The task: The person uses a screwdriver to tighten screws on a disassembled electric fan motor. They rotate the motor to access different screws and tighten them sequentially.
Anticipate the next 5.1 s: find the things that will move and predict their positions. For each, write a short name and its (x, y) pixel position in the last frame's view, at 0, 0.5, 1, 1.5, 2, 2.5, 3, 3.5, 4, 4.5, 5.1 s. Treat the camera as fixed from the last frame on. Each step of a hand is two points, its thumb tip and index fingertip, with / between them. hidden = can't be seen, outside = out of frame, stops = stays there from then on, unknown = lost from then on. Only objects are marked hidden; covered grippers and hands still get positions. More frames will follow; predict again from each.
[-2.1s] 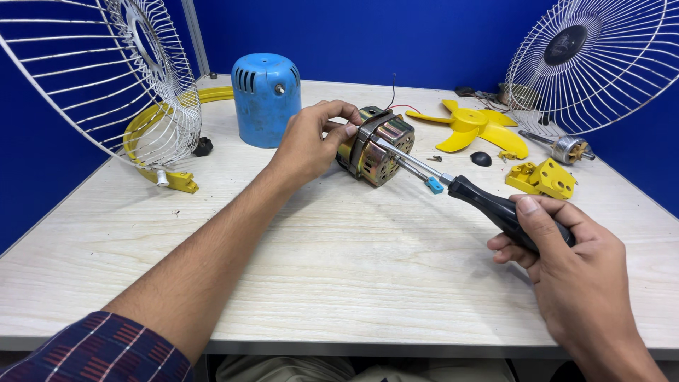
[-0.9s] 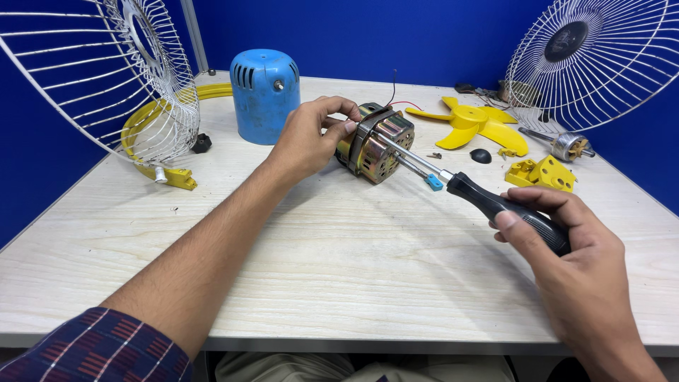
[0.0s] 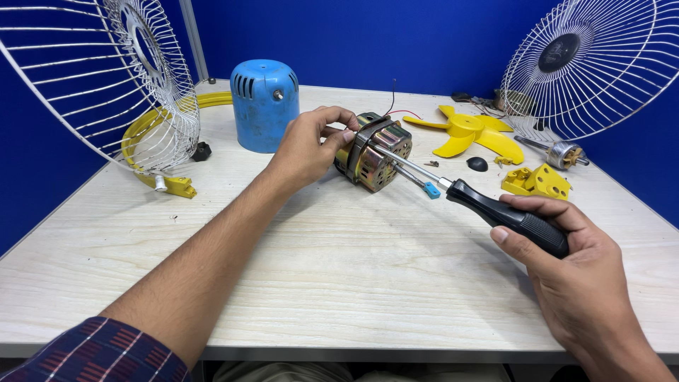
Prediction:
right hand: (499, 237)/(510, 209) (497, 238)/(509, 209) (497, 239)/(513, 210) (497, 239)/(514, 209) (497, 239)/(514, 211) (526, 221)/(529, 195) (514, 225)/(533, 194) (494, 239)/(515, 202) (512, 230)/(518, 204) (498, 236)/(532, 192) (518, 219)/(529, 195)

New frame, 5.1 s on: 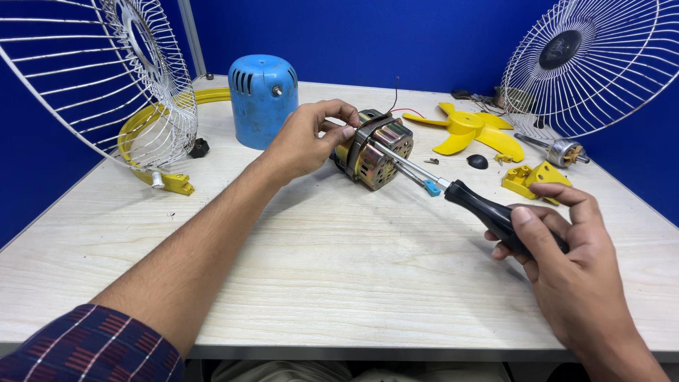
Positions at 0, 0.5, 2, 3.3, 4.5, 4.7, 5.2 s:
right hand: (517, 215)/(528, 190) (502, 229)/(515, 207) (494, 233)/(505, 204) (494, 238)/(501, 210) (508, 223)/(495, 217) (505, 234)/(497, 217) (497, 238)/(508, 208)

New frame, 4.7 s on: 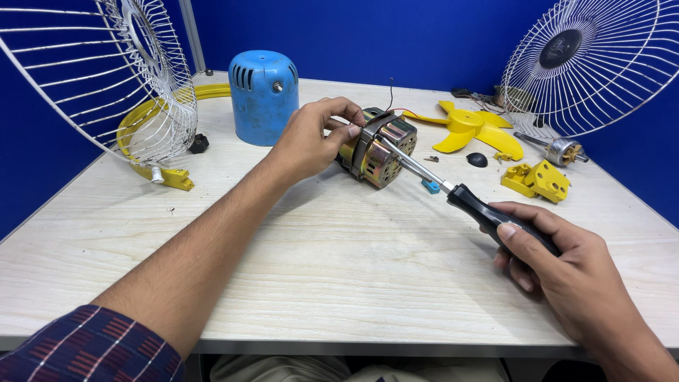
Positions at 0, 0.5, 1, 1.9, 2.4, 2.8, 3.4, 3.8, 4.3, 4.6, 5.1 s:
black-handled screwdriver: (483, 213) (488, 208) (483, 212) (447, 167) (494, 187) stops
left hand: (357, 133)/(361, 128) (358, 133)/(362, 129) (358, 133)/(362, 129) (364, 138)/(365, 134) (372, 140)/(369, 134) (372, 140)/(370, 135) (371, 142)/(370, 134) (374, 134)/(370, 128) (367, 127)/(369, 121) (377, 136)/(373, 126) (373, 123)/(369, 128)
right hand: (506, 232)/(497, 215) (497, 236)/(509, 206) (490, 240)/(493, 217) (447, 154)/(456, 140) (400, 154)/(402, 142) (399, 150)/(404, 142) (387, 150)/(396, 148) (389, 146)/(398, 148) (391, 148)/(399, 148) stops

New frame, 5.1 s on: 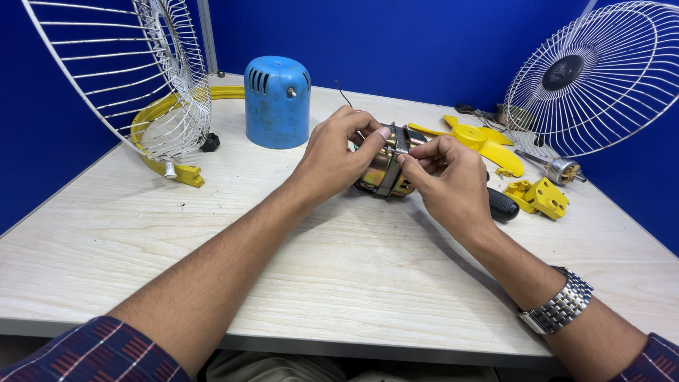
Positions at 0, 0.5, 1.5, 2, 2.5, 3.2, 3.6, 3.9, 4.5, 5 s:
left hand: (386, 134)/(381, 139) (386, 136)/(383, 138) (384, 148)/(383, 137) (384, 142)/(387, 132) (385, 139)/(384, 136) (388, 147)/(385, 142) (385, 150)/(385, 146) (379, 145)/(382, 136) (383, 140)/(381, 135) (386, 145)/(385, 141)

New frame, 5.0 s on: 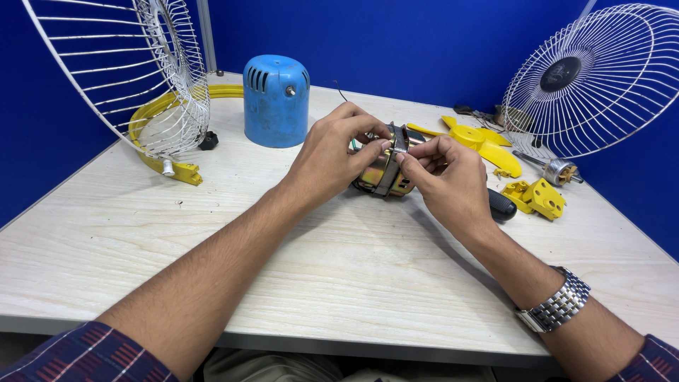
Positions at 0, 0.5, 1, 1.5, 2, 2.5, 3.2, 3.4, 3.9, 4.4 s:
left hand: (384, 145)/(383, 140) (385, 158)/(380, 146) (386, 145)/(382, 138) (387, 151)/(381, 145) (385, 145)/(379, 144) (384, 141)/(379, 141) (383, 147)/(378, 144) (382, 160)/(379, 149) (384, 150)/(377, 146) (384, 154)/(381, 146)

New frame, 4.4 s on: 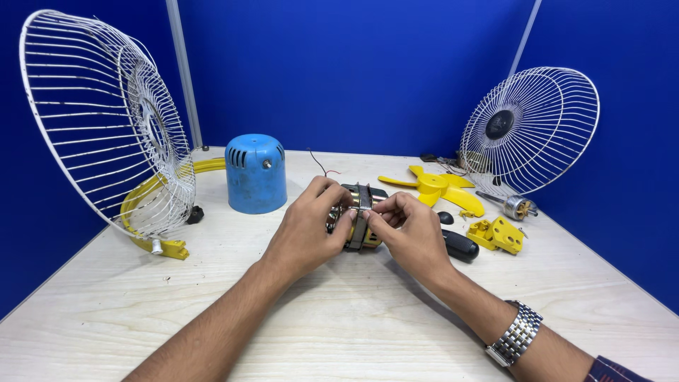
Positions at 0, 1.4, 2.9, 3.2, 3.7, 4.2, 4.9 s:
small silver screw: (364, 209) (364, 210) (366, 210) (366, 209) (366, 207) (375, 209) (402, 224)
right hand: (367, 217)/(374, 214) (369, 218)/(375, 215) (370, 216)/(377, 214) (369, 217)/(377, 214) (370, 214)/(380, 214) (380, 219)/(382, 209) (408, 223)/(411, 223)

